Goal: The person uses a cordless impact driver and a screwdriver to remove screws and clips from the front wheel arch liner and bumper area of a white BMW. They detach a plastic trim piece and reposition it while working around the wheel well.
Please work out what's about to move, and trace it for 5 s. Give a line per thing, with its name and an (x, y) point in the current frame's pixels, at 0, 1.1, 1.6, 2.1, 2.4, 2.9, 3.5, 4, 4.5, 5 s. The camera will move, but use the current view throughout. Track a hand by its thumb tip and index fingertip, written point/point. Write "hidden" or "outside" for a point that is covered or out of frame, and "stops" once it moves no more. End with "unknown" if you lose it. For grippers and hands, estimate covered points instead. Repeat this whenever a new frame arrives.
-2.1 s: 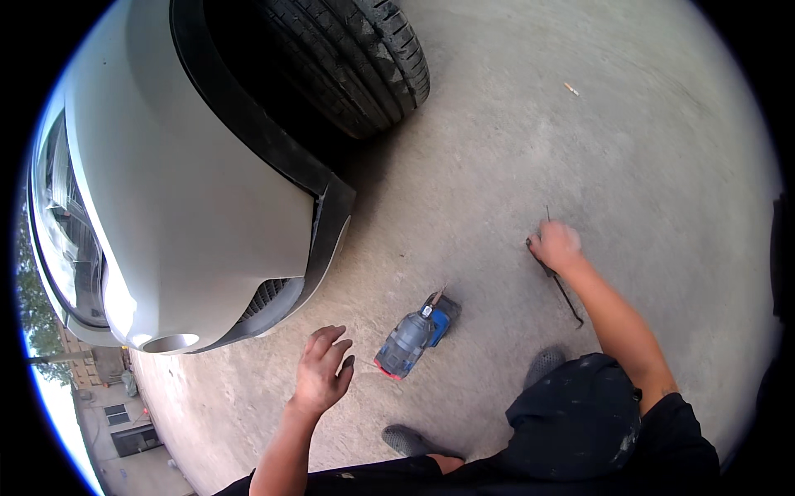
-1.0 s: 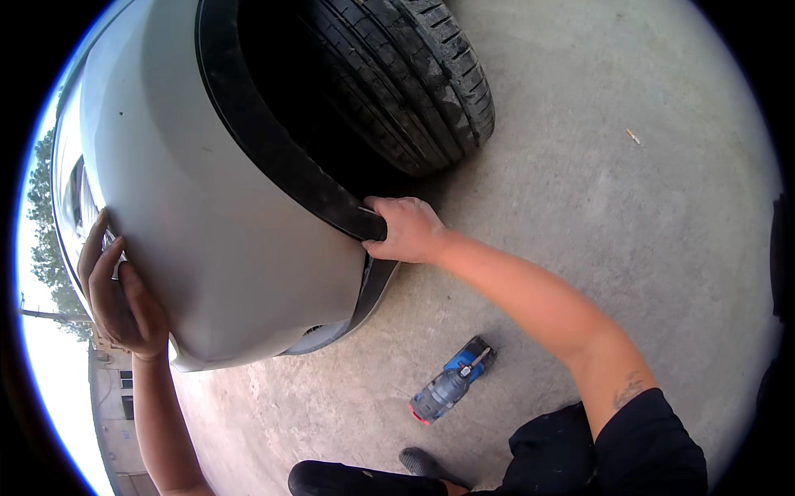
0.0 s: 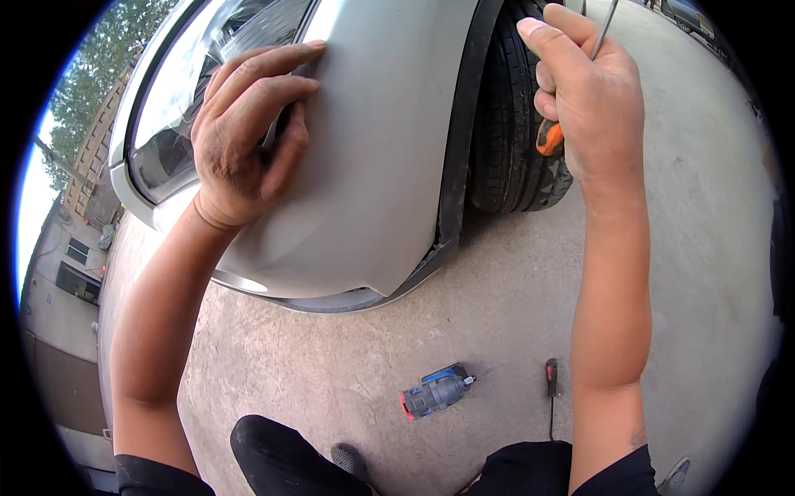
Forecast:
small orange-handled screwdriver: (578, 87) hidden hidden hidden hidden (434, 321) (429, 344) (428, 324) (350, 292) (348, 285)
right hand: (530, 46)/(574, 91) (400, 290)/(426, 294) (400, 282)/(425, 291) (400, 280)/(419, 287) (398, 282)/(419, 290) (406, 298)/(425, 314) (420, 334)/(420, 334) (424, 346)/(434, 336) (350, 308)/(352, 295) (348, 300)/(351, 293)

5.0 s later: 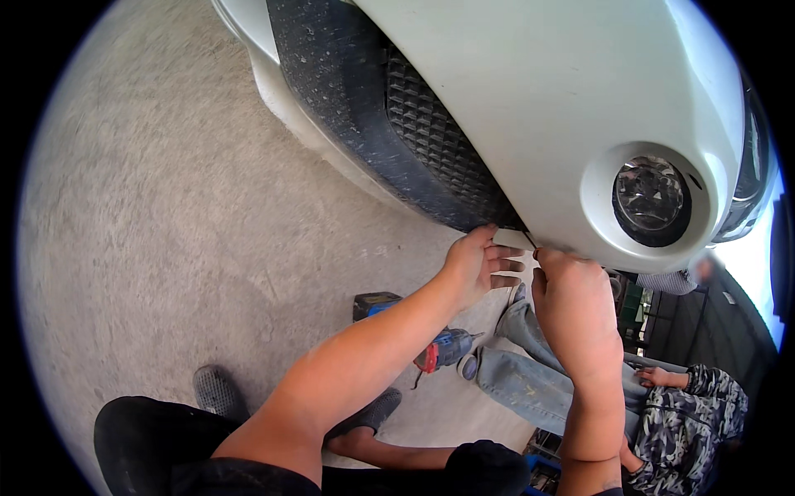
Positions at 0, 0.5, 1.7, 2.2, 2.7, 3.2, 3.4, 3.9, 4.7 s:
small orange-handled screwdriver: (534, 247) (519, 243) (554, 273) (520, 359) (534, 367) (530, 344) (529, 335) (525, 314) (502, 249)
left hand: (493, 223)/(515, 239) (494, 223)/(512, 233) (495, 227)/(513, 245) (500, 225)/(515, 250) (487, 216)/(497, 246) (485, 233)/(459, 215) (480, 221)/(457, 202) (463, 216)/(443, 212) (447, 226)/(429, 215)
right hand: (545, 276)/(545, 268) (529, 265)/(535, 265) (553, 286)/(554, 282) (516, 372)/(523, 378) (518, 366)/(523, 362) (505, 392)/(508, 387) (501, 401)/(501, 393) (502, 346)/(502, 336) (473, 249)/(468, 248)

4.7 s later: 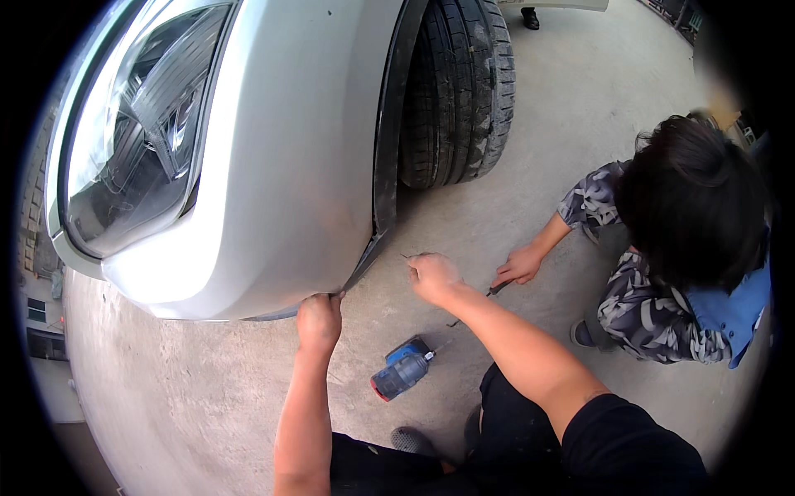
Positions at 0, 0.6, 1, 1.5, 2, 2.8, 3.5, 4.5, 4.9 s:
small orange-handled screwdriver: (411, 258) (397, 296) stops
black and red hooked pry tool: (488, 294) (488, 294) (488, 294) (488, 294) (488, 294) (499, 286) (385, 314) (364, 286) (375, 280)
left hand: (341, 294)/(331, 296) (348, 286)/(337, 291) (325, 323)/(314, 320) (332, 358)/(315, 353) (410, 389)/(395, 344) (392, 378)/(381, 360) (389, 361)/(367, 338) (386, 316)/(407, 321) (415, 311)/(415, 321)
right hand: (414, 268)/(415, 268) (414, 249)/(428, 216) (386, 219)/(389, 191) (366, 221)/(368, 192) (368, 216)/(369, 185) (483, 306)/(481, 302) (372, 270)/(377, 288) (354, 230)/(357, 245) (352, 243)/(358, 251)

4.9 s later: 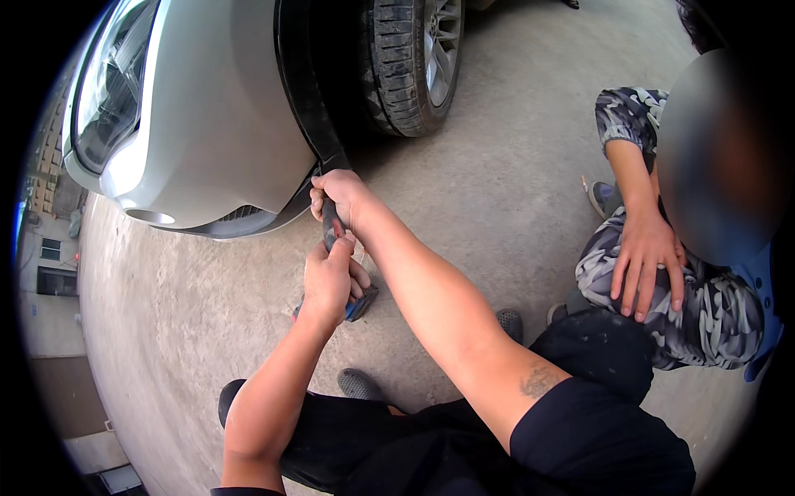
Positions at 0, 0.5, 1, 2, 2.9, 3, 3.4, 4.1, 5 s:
black and red hooked pry tool: (328, 213) (323, 225) (326, 223) (309, 247) (304, 251) (309, 249) (319, 255) (314, 263) (312, 267)
left hand: (348, 236)/(352, 252) (343, 248)/(342, 261) (342, 238)/(344, 246) (324, 270)/(322, 271) (326, 269)/(324, 271) (328, 272)/(323, 275) (324, 282)/(313, 283) (325, 289)/(312, 290) (324, 295)/(310, 295)
right hand: (313, 177)/(316, 184) (309, 180)/(314, 192) (309, 182)/(315, 193) (303, 198)/(307, 209) (300, 202)/(305, 214) (305, 202)/(309, 215) (332, 157)/(344, 151) (309, 166)/(332, 160) (312, 46)/(330, 30)

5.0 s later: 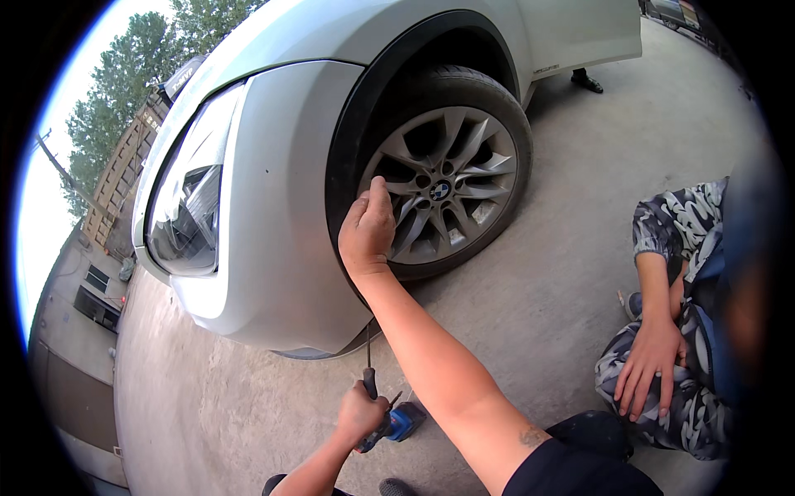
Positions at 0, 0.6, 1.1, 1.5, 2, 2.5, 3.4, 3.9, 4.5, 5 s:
black and red hooked pry tool: (369, 371) (374, 362) (360, 360) (360, 366) (417, 313) (411, 304) (396, 303) (404, 295) (421, 298) (398, 324)
left hand: (382, 400)/(370, 399) (393, 386)/(382, 388) (373, 383)/(357, 363) (374, 381)/(356, 366) (345, 362)/(332, 357) (331, 352)/(321, 351) (324, 357)/(320, 354) (325, 358)/(316, 353) (326, 359)/(314, 355) (331, 357)/(319, 357)
right hand: (363, 196)/(377, 178) (412, 258)/(418, 262) (402, 329)/(405, 328) (361, 366)/(365, 347) (423, 296)/(429, 298) (409, 285)/(418, 289) (394, 290)/(409, 301) (402, 273)/(414, 276) (422, 268)/(427, 271) (412, 300)/(423, 310)

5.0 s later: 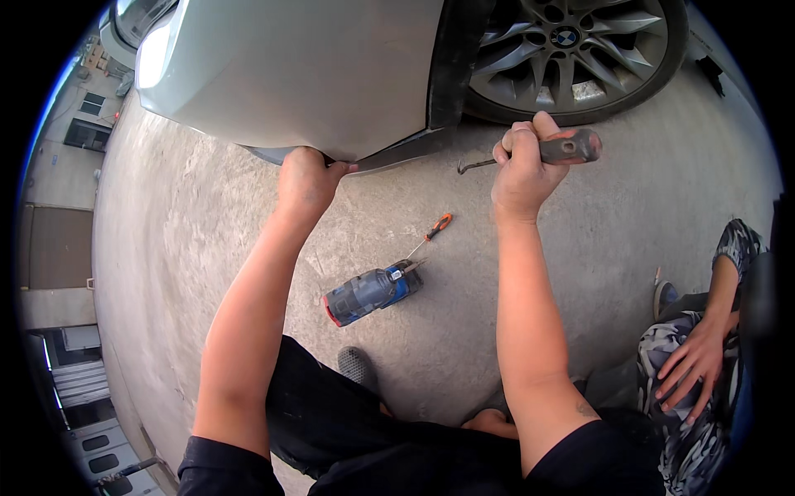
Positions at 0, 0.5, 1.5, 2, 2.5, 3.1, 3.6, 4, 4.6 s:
blue and red cordless impact driver: (370, 293) (370, 293) (404, 277) (399, 275) (397, 276) (423, 290) (422, 293) (433, 264) (456, 280)
black and red hooked pry tool: (532, 151) (523, 219) (534, 217) stops
left hand: (352, 166)/(333, 163) (390, 280)/(358, 228) (405, 295)/(398, 289) (399, 297)/(390, 291) (392, 300)/(387, 294) (407, 289)/(397, 298) (399, 266)/(391, 277) (391, 228)/(395, 234) (407, 234)/(415, 239)
right hand: (518, 130)/(526, 150) (528, 224)/(531, 214) (600, 191)/(598, 176) (625, 149)/(622, 133) (514, 165)/(508, 161) (482, 254)/(471, 254) (499, 279)/(474, 266) (464, 287)/(440, 268) (441, 310)/(429, 281)

